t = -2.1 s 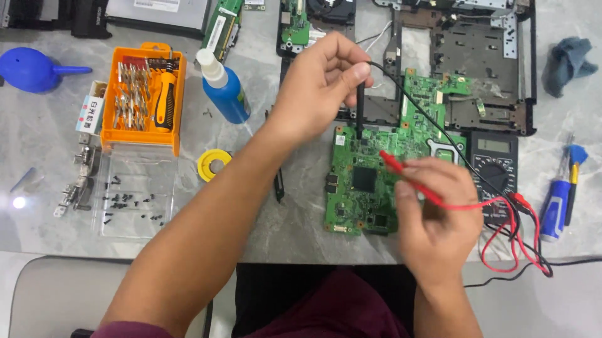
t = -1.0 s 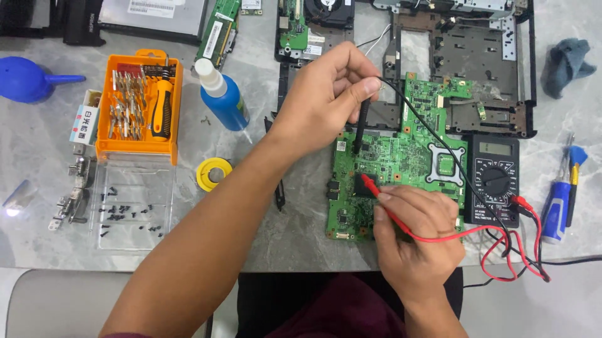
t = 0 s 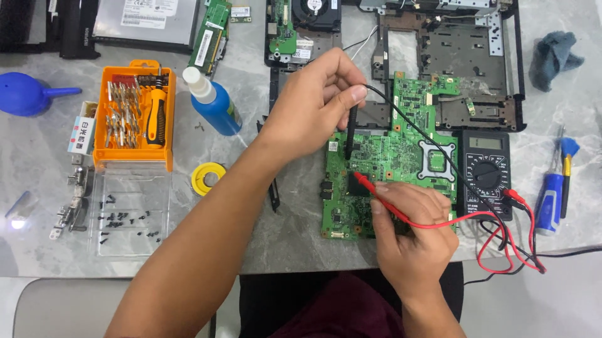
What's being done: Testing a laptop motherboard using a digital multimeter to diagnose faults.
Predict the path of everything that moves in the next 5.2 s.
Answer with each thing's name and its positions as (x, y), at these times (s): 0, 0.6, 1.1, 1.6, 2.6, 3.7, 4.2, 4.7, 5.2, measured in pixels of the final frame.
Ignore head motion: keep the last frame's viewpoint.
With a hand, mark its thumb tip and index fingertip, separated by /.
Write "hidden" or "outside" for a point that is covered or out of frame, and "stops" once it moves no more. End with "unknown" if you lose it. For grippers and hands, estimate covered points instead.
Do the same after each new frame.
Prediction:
black multimeter probe: (352, 127) (353, 128) (356, 129) (363, 136) (319, 166) (323, 167) (326, 169) (322, 168) (321, 169)
red multimeter probe: (379, 196) (380, 196) (385, 194) (391, 197) (391, 196) (393, 198) (396, 196) (397, 193) (403, 190)
left hand: (358, 91)/(357, 91) (362, 93)/(361, 93) (362, 102)/(355, 95) (361, 122)/(352, 112) (294, 162)/(281, 169) (297, 165)/(285, 173) (299, 168)/(286, 173) (297, 164)/(283, 170) (299, 164)/(285, 170)
right hand: (378, 196)/(381, 194) (380, 195)/(382, 193) (382, 197)/(383, 191) (388, 196)/(387, 193) (391, 201)/(391, 193) (392, 203)/(391, 193) (393, 200)/(390, 190) (397, 193)/(391, 183) (403, 190)/(393, 181)

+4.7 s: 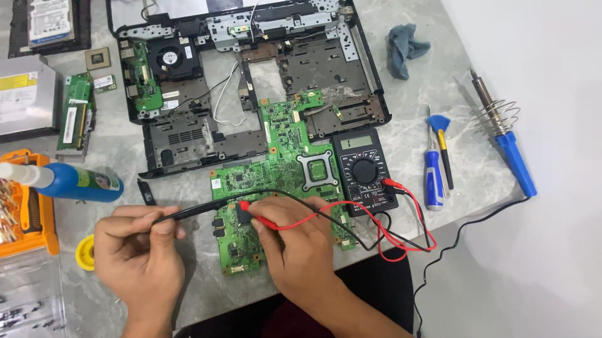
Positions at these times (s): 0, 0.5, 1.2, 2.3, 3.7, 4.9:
left hand: (163, 215)/(150, 225) (167, 214)/(152, 224) (165, 219)/(150, 231) (169, 221)/(153, 231) (165, 220)/(154, 228) (171, 233)/(164, 233)

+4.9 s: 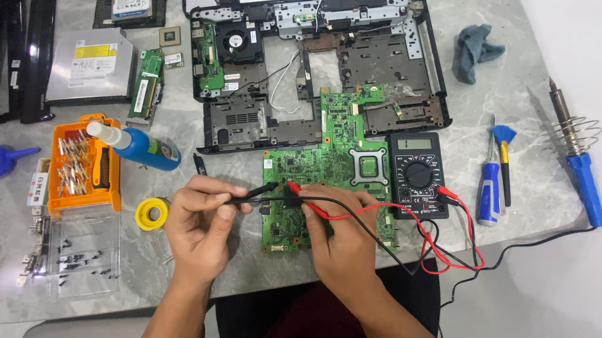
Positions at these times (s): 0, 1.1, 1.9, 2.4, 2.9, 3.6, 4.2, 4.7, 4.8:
black multimeter probe: (256, 192) (251, 190) (253, 193) (250, 188) (269, 169) (279, 150) (282, 151) stops
red multimeter probe: (308, 201) (309, 201) (306, 203) (322, 215) (371, 193) (341, 188) stops
left hand: (228, 206)/(221, 205) (224, 204)/(217, 205) (226, 206)/(221, 207) (223, 214)/(222, 213) (242, 166)/(238, 166) (257, 142)/(255, 142) (262, 143)/(259, 145) stops
right hand: (307, 205)/(301, 197) (308, 206)/(301, 199) (306, 209)/(300, 198) (327, 224)/(325, 216) (370, 197)/(366, 187) (343, 195)/(342, 181) stops

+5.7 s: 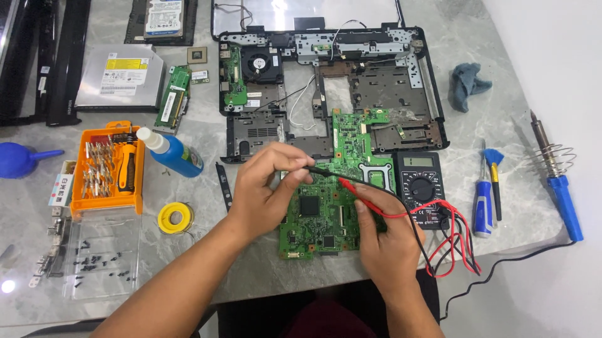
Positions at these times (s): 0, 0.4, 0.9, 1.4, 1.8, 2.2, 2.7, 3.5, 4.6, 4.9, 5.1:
black multimeter probe: (314, 170) (324, 177) (320, 172) (322, 174) (326, 176) (320, 175) (322, 176) (322, 177) (330, 176) stops
left hand: (301, 170)/(301, 172) (306, 177)/(305, 179) (306, 175)/(302, 178) (305, 176)/(302, 179) (310, 181)/(310, 184) (306, 179)/(305, 182) (308, 179)/(307, 183) (309, 182)/(308, 184) (314, 187)/(312, 188) (316, 189)/(315, 190) (318, 190)/(315, 189)

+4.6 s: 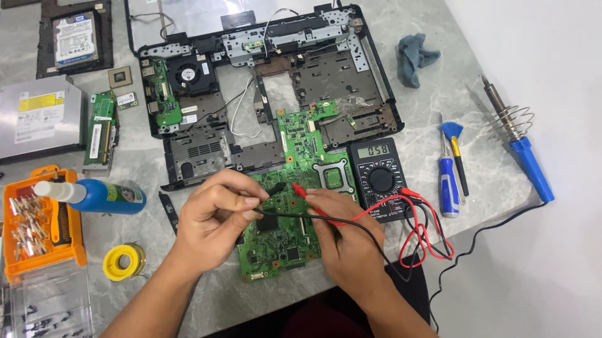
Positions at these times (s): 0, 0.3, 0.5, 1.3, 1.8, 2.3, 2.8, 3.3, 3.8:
red multimeter probe: (313, 204) (314, 204) (314, 205) (314, 204) (313, 204) (314, 205) (313, 204) (312, 206) (320, 239)
left hand: (252, 209)/(251, 210) (255, 211)/(253, 212) (257, 211)/(254, 211) (260, 213)/(255, 214) (259, 215)/(258, 213) (258, 213)/(256, 214) (259, 213)/(256, 213) (258, 214)/(255, 217) (248, 230)/(244, 237)
right hand: (314, 212)/(306, 199) (314, 211)/(307, 199) (314, 213)/(306, 200) (315, 214)/(307, 201) (315, 213)/(307, 201) (313, 213)/(306, 201) (313, 214)/(307, 202) (313, 216)/(305, 203) (320, 247)/(319, 235)

